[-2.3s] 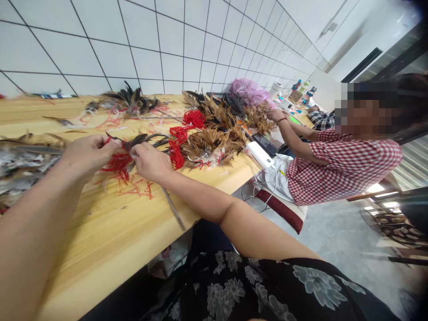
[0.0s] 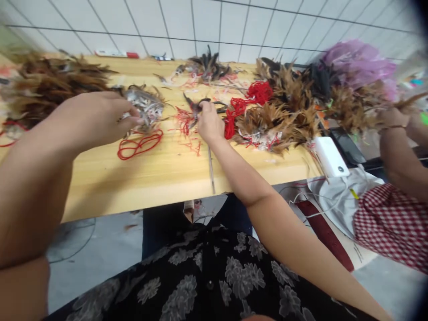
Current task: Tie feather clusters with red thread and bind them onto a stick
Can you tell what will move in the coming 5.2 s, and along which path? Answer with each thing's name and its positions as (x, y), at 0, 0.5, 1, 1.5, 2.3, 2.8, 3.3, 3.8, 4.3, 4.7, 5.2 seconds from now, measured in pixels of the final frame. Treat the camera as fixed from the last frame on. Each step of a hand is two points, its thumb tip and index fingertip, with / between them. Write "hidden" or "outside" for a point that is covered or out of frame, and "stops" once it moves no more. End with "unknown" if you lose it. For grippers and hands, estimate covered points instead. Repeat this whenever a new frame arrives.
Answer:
black feather: (200, 104) (200, 104) (201, 94) (208, 67) hidden hidden hidden hidden hidden hidden hidden
left hand: (135, 121)/(133, 122) (185, 122)/(189, 115) (184, 98)/(191, 97) (206, 74)/(204, 74) (199, 140)/(203, 141) (200, 134)/(201, 140) (209, 123)/(209, 129) (131, 116)/(135, 118) (154, 122)/(149, 124) (141, 113)/(138, 113) (160, 118)/(151, 120)
right hand: (201, 115)/(197, 105) (210, 107)/(207, 99) (205, 111)/(199, 104) (196, 118)/(189, 114) (208, 107)/(206, 101) (205, 109)/(201, 103) unknown

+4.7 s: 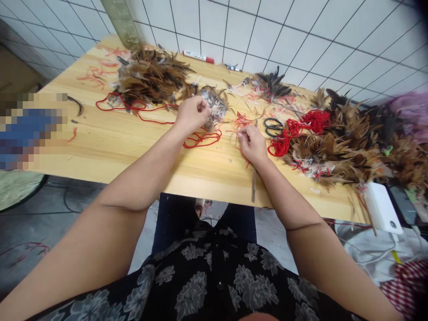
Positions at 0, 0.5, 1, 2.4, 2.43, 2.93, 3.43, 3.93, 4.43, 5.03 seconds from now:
small brown feather cluster: hidden (226, 111) (227, 116) (228, 118) (226, 118) (223, 114) (224, 113) (230, 109) (238, 105) (224, 113)
left hand: (208, 113)/(206, 113) (226, 122)/(218, 122) (227, 131)/(221, 131) (234, 129)/(223, 132) (234, 128)/(223, 131) (229, 116)/(217, 122) (231, 115)/(219, 123) (228, 122)/(227, 123) (234, 120)/(231, 121) (234, 120)/(225, 122)
right hand: (237, 135)/(237, 136) (221, 119)/(224, 120) (220, 119)/(223, 123) (223, 118)/(223, 120) (223, 118)/(223, 119) (217, 120)/(225, 127) (217, 120)/(223, 128) (221, 118)/(222, 128) (227, 120)/(229, 129) (218, 117)/(221, 130)

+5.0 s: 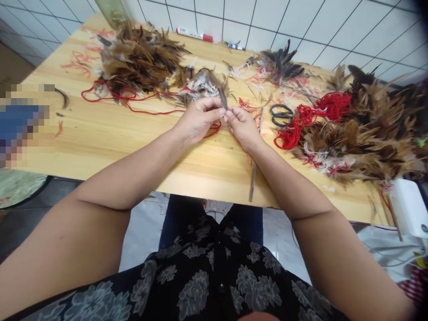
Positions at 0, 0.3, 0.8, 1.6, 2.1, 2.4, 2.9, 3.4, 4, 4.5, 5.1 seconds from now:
small brown feather cluster: (223, 98) (224, 95) (237, 101) (255, 95) (250, 93) (244, 96) (230, 110) (242, 98) (242, 98) (255, 94) (239, 98)
left hand: (235, 107)/(224, 109) (232, 108)/(221, 114) (234, 121)/(226, 118) (214, 87)/(217, 85) (210, 105)/(210, 108) (224, 112)/(213, 112) (221, 107)/(220, 113) (237, 110)/(226, 116) (232, 110)/(224, 110) (225, 105)/(219, 106) (231, 114)/(228, 110)
right hand: (216, 103)/(221, 120) (222, 102)/(225, 108) (221, 106)/(231, 121) (243, 101)/(241, 107) (237, 98)/(240, 113) (234, 105)/(241, 117) (220, 115)/(232, 124) (228, 100)/(238, 117) (229, 102)/(235, 117) (241, 93)/(240, 110) (229, 104)/(233, 118)

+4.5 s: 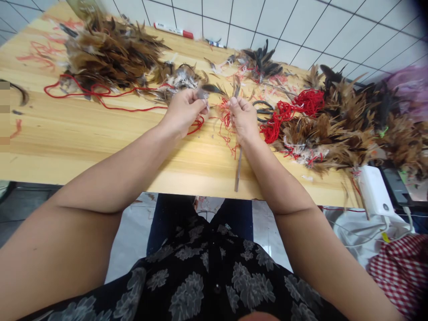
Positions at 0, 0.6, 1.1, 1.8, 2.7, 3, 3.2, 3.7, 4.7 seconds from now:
small brown feather cluster: (236, 90) (221, 94) (218, 100) (219, 97) (208, 95) (206, 92) (204, 91) (208, 97) (220, 94)
left hand: (208, 101)/(201, 102) (214, 110)/(210, 105) (219, 111)/(208, 110) (227, 107)/(210, 107) (222, 98)/(208, 104) (221, 96)/(206, 103) (218, 95)/(204, 101) (219, 99)/(208, 106) (204, 97)/(200, 91)
right hand: (222, 89)/(223, 106) (211, 100)/(217, 114) (204, 100)/(214, 117) (203, 96)/(215, 117) (195, 107)/(210, 115) (196, 104)/(211, 115) (199, 100)/(215, 114) (200, 99)/(215, 114) (210, 108)/(222, 114)

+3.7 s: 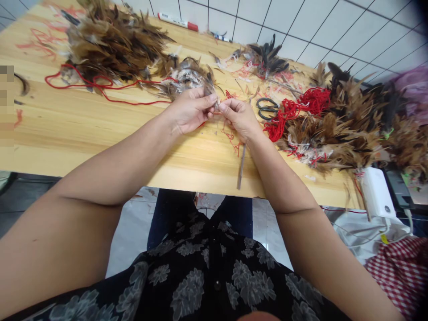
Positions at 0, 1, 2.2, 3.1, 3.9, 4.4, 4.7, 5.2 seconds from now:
small brown feather cluster: (213, 92) (225, 90) (226, 93) (218, 93) (228, 91) stops
left hand: (224, 94)/(212, 101) (208, 92)/(205, 86) (197, 93)/(187, 90) (217, 114)/(208, 110) (187, 92)/(186, 93) (185, 106)/(185, 104) (180, 104)/(178, 103) (209, 105)/(202, 99)
right hand: (205, 94)/(219, 110) (215, 103)/(226, 111) (215, 104)/(223, 116) (209, 106)/(220, 121) (214, 102)/(220, 118) (214, 108)/(218, 119) stops

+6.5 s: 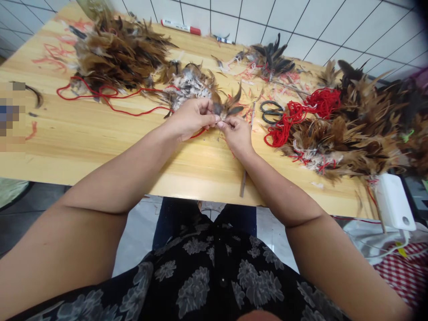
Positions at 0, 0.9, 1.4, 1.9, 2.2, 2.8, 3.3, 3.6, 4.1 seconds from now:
small brown feather cluster: (227, 107) (225, 104) (212, 96) (223, 101) (234, 97) (240, 94) (228, 102) (228, 102) (230, 98)
left hand: (222, 123)/(213, 115) (224, 123)/(216, 116) (227, 103)/(211, 110) (230, 115)/(214, 116) (228, 120)/(222, 113) (211, 108)/(209, 111) (216, 116)/(210, 113) (213, 113)/(209, 116) (215, 100)/(208, 97)
right hand: (213, 121)/(221, 129) (215, 124)/(218, 129) (208, 115)/(213, 121) (208, 115)/(219, 127) (218, 103)/(224, 120) (224, 106)/(229, 119) (211, 115)/(228, 127) (212, 118)/(227, 127) (214, 113)/(227, 125)

